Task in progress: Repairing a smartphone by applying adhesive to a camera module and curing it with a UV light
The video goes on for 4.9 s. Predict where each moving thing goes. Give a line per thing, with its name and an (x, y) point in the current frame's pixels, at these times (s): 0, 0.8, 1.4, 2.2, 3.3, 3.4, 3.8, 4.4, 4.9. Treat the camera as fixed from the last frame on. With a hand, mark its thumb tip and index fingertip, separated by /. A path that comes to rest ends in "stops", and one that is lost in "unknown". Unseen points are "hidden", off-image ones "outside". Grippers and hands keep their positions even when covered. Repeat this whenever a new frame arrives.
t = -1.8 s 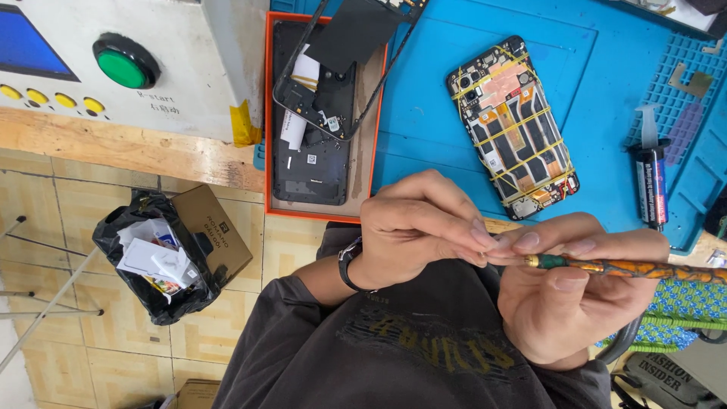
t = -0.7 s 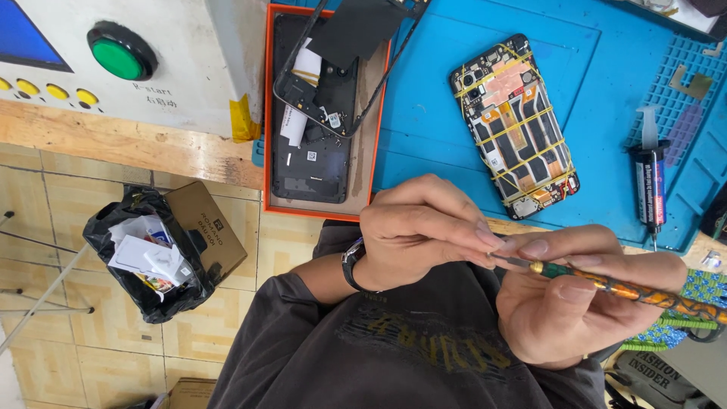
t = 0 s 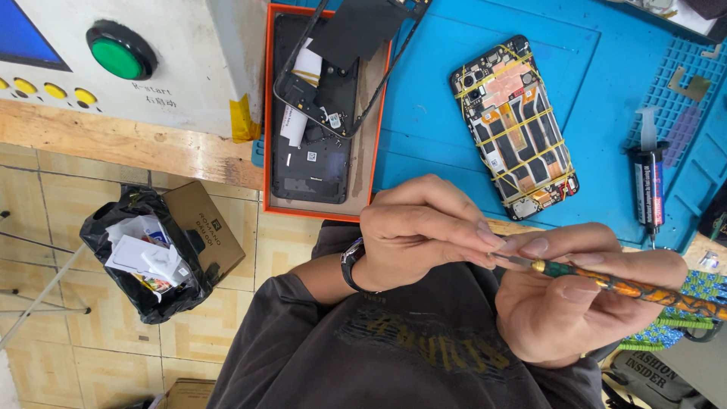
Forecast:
orange patterned craft knife: (630, 289) (630, 286) (625, 284) (631, 279) (619, 274) (619, 274) (623, 274) stops
right hand: (576, 283)/(590, 265) (587, 276)/(593, 265) (580, 280)/(585, 265) (592, 275)/(608, 246) (577, 279)/(588, 251) (575, 278)/(586, 253) (583, 280)/(596, 251) (589, 281)/(614, 244) (586, 279)/(607, 247)

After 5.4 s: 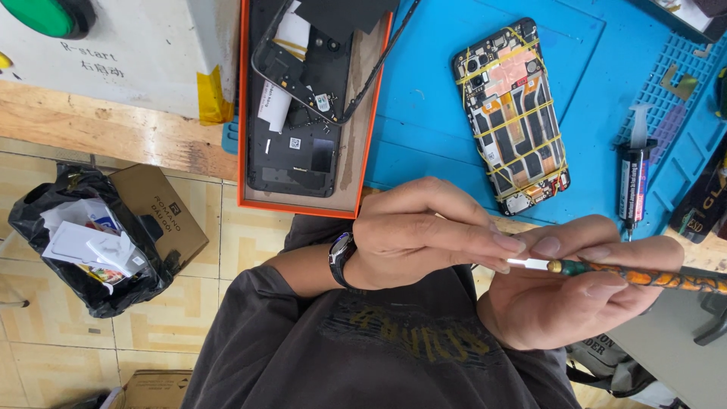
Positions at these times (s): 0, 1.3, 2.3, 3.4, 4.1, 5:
orange patterned craft knife: (644, 276) (646, 275) (645, 276) (642, 277) (644, 274) (658, 266)
right hand: (604, 284)/(612, 254) (605, 280)/(603, 253) (606, 277)/(602, 253) (606, 278)/(599, 255) (609, 275)/(603, 251) (626, 282)/(610, 249)

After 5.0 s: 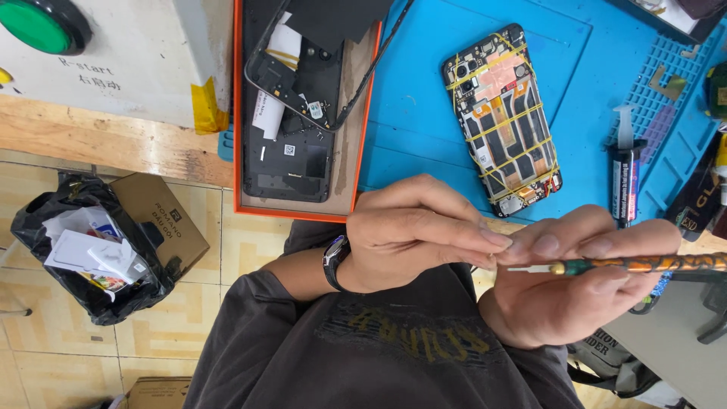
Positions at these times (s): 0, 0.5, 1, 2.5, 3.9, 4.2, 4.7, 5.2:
orange patterned craft knife: (647, 264) outside (686, 121) stops
green and yellow UV lamp: (717, 91) (717, 91) (717, 91) (567, 156) (530, 150) (534, 150) (535, 157) (529, 157)
tiny camera module: (493, 256) (505, 254) (552, 196) (598, 226) (596, 216) (598, 220) (580, 216) (587, 223)
left hand: (490, 269)/(491, 237) (497, 246)/(504, 230) (541, 199)/(551, 180) (581, 232)/(592, 222) (590, 220)/(613, 205) (591, 224)/(617, 207) (572, 222)/(588, 206) (580, 224)/(601, 213)
right hand: (614, 279)/(599, 248) outside outside outside/(724, 258) outside outside outside outside

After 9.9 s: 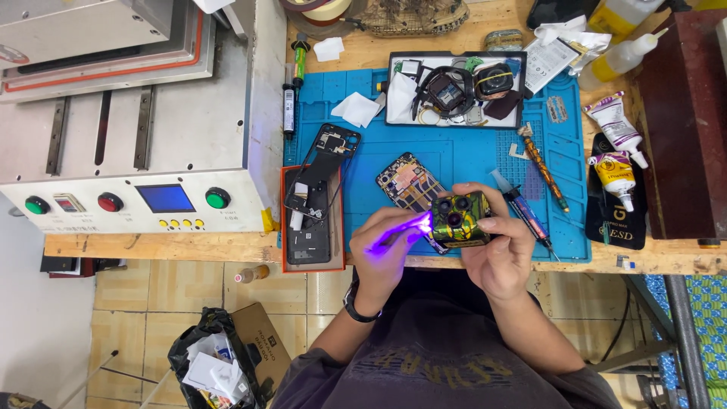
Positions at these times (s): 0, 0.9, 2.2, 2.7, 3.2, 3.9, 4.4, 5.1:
green and yellow UV lamp: (460, 219) (459, 220) (459, 221) (460, 224) (464, 229) (450, 231) (454, 226) (453, 226)
tiny camera module: (425, 225) (425, 225) (425, 226) (418, 230) (409, 242) (417, 235) stops
left hand: (422, 225)/(422, 215) (424, 225)/(423, 216) (425, 228)/(424, 219) (416, 234)/(412, 225) (403, 246)/(400, 239) (412, 240)/(409, 229) (418, 234)/(417, 223) (417, 235)/(416, 226)
right hand: (503, 238)/(483, 227) (503, 237)/(483, 226) (504, 241)/(482, 228) (505, 245)/(488, 227) (506, 253)/(493, 233) (495, 249)/(476, 236) stops

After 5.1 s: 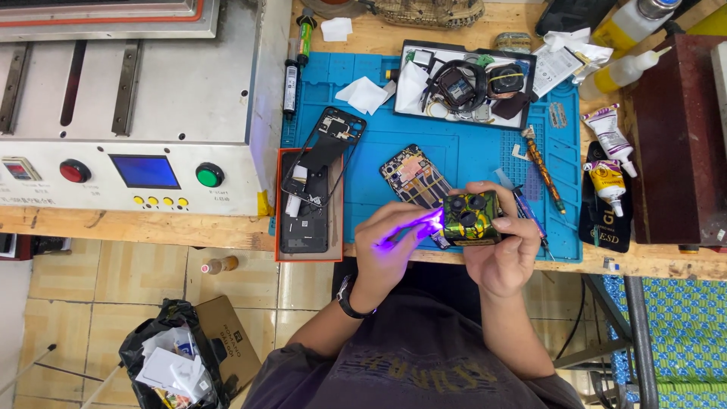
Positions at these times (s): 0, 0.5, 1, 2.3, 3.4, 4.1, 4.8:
right hand: (517, 240)/(498, 225) (518, 240)/(497, 226) (518, 240)/(497, 227) (519, 241)/(498, 228) (520, 241)/(499, 228) (523, 245)/(507, 233) (534, 251)/(518, 220)

